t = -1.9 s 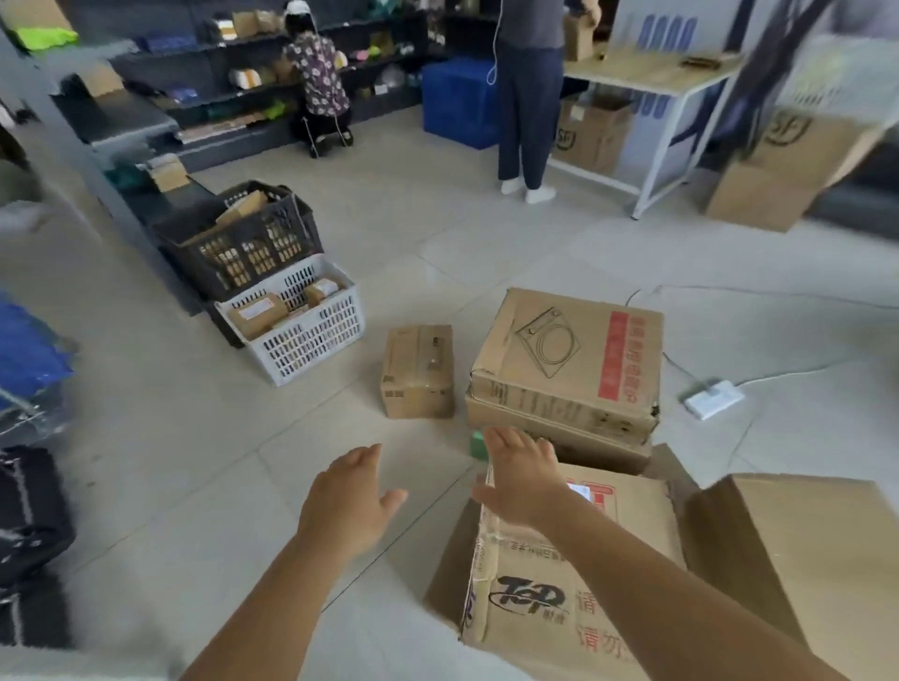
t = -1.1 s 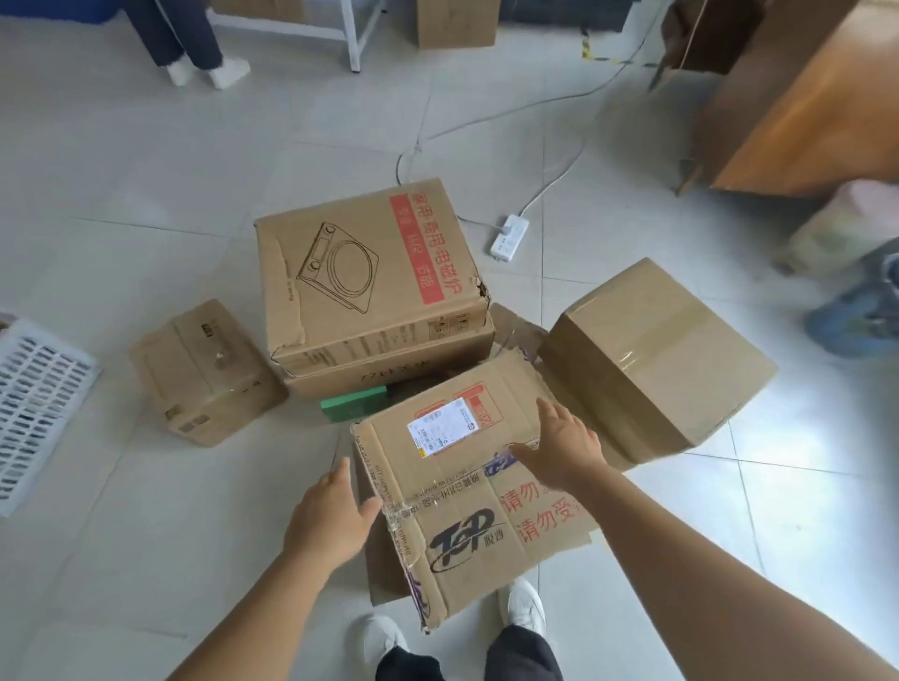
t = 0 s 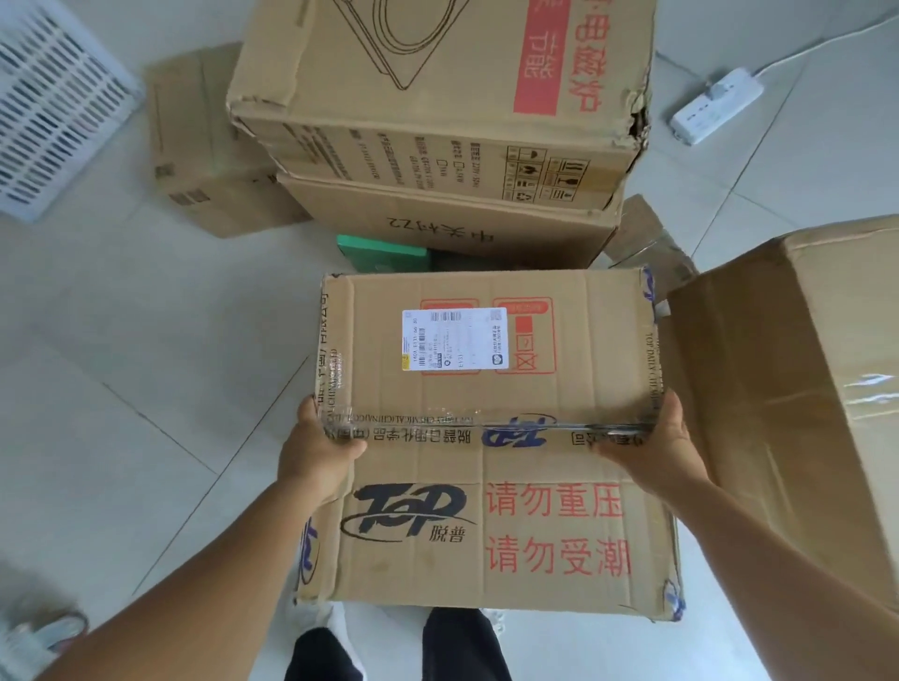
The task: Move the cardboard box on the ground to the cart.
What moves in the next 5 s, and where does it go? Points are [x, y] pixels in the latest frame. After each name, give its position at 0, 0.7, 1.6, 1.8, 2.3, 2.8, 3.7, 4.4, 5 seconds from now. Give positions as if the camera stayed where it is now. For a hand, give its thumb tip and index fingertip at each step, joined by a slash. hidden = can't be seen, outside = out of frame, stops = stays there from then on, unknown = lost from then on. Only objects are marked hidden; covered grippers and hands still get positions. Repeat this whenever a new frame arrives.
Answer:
cardboard box with TOP logo: [489, 435] [317, 422] hidden hidden hidden hidden hidden outside outside
left hand: [363, 445]/[330, 409] outside unknown
right hand: [596, 447]/[645, 398] [505, 430]/[601, 292] unknown

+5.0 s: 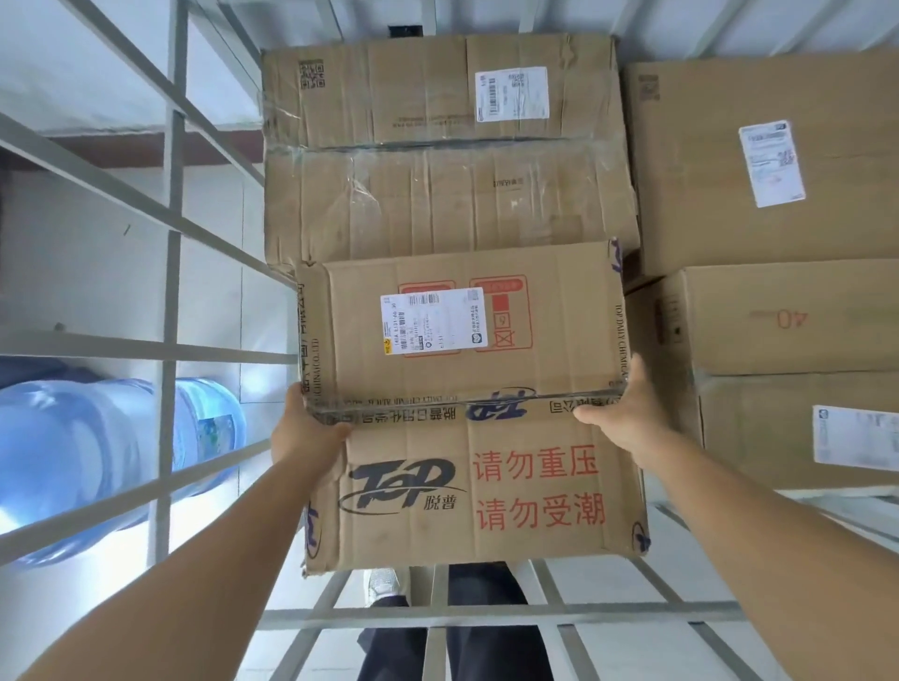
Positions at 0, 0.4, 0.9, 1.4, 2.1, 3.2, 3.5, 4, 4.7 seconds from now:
cardboard box with TOP logo: [468, 407] [478, 403] [476, 400] [493, 416] [493, 416] hidden hidden hidden hidden
left hand: [347, 427]/[317, 390] [372, 420]/[348, 389] [374, 431]/[352, 384] [425, 427]/[407, 329] unknown
right hand: [570, 413]/[625, 353] [566, 411]/[611, 363] [566, 418]/[617, 358] [609, 452]/[667, 344] unknown

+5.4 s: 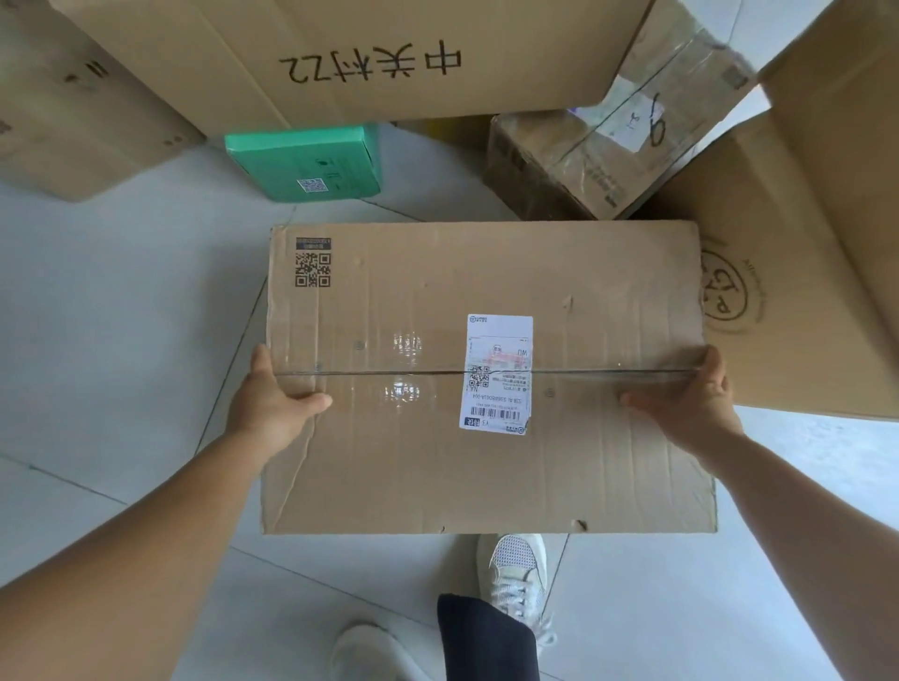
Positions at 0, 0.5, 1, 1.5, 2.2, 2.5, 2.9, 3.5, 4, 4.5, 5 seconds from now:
plain cardboard box with QR code and shipping label: [487, 376] [447, 385] [99, 376] hidden hidden hidden hidden hidden hidden hidden hidden
left hand: [327, 395]/[257, 342] [186, 442]/[89, 369] unknown
right hand: [624, 396]/[698, 350] [651, 400]/[759, 321] unknown

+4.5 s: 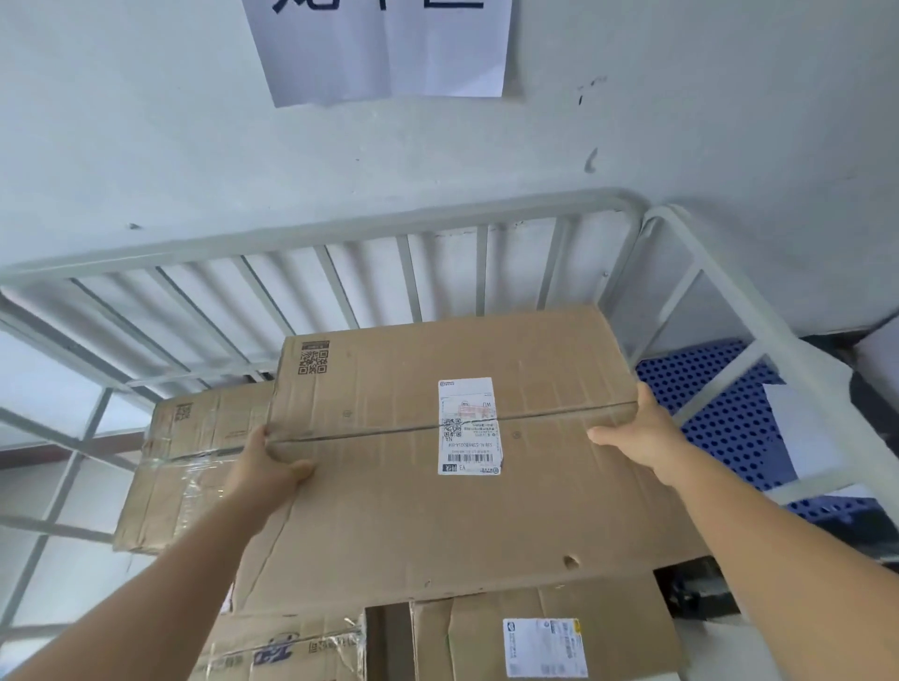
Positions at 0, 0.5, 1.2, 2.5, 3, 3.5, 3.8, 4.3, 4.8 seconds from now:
plain cardboard box with QR code and shipping label: [461, 442] [489, 407] [502, 400] [431, 409] [225, 453] [200, 435] stops
left hand: [312, 465]/[265, 429] [373, 433]/[334, 400] [400, 417]/[369, 388] [290, 465]/[253, 437] [65, 517]/[34, 493] [67, 479]/[36, 453] [80, 481]/[51, 455] [102, 512]/[88, 463] [154, 590]/[157, 499]
right hand: [588, 431]/[643, 381] [588, 392]/[628, 352] [590, 389]/[622, 359] [523, 414]/[566, 395] [335, 460]/[366, 435] [297, 451]/[327, 426] [292, 453]/[332, 423] [234, 494]/[278, 437] [254, 614]/[301, 523]

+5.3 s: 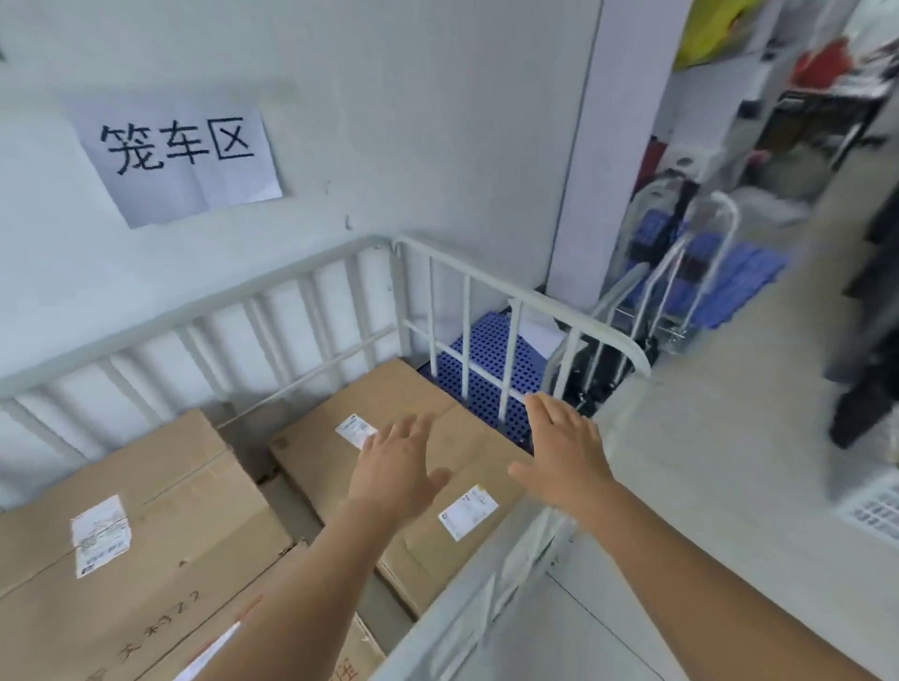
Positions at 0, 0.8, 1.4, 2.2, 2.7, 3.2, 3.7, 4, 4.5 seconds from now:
left hand: [452, 458]/[430, 399] [864, 650]/[873, 556] outside outside outside outside outside outside outside
right hand: [507, 452]/[525, 383] outside outside unknown

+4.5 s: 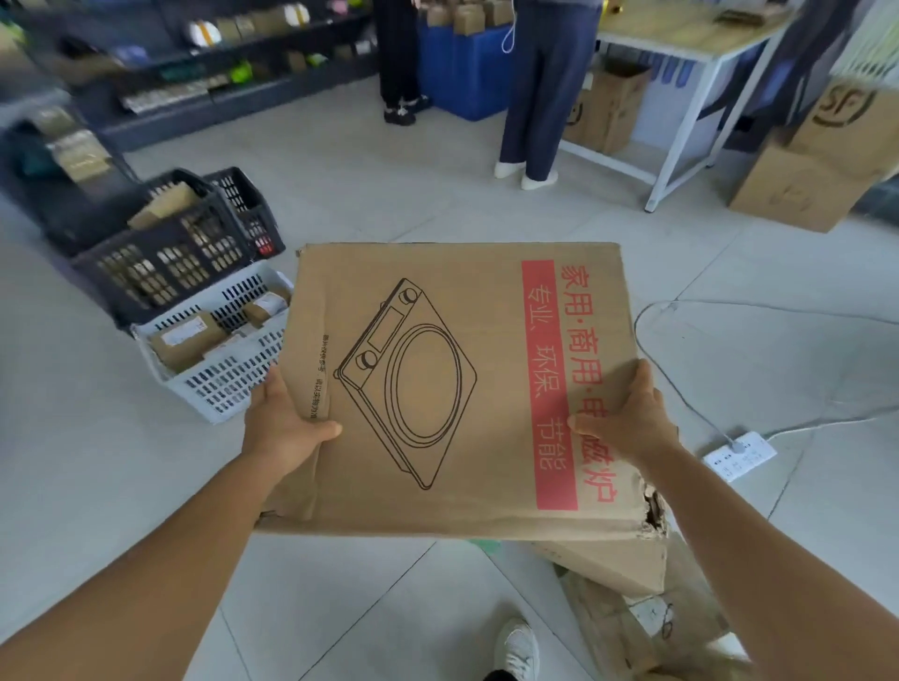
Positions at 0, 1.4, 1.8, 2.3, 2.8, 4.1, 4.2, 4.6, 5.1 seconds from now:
right hand: [571, 423]/[623, 370] outside unknown

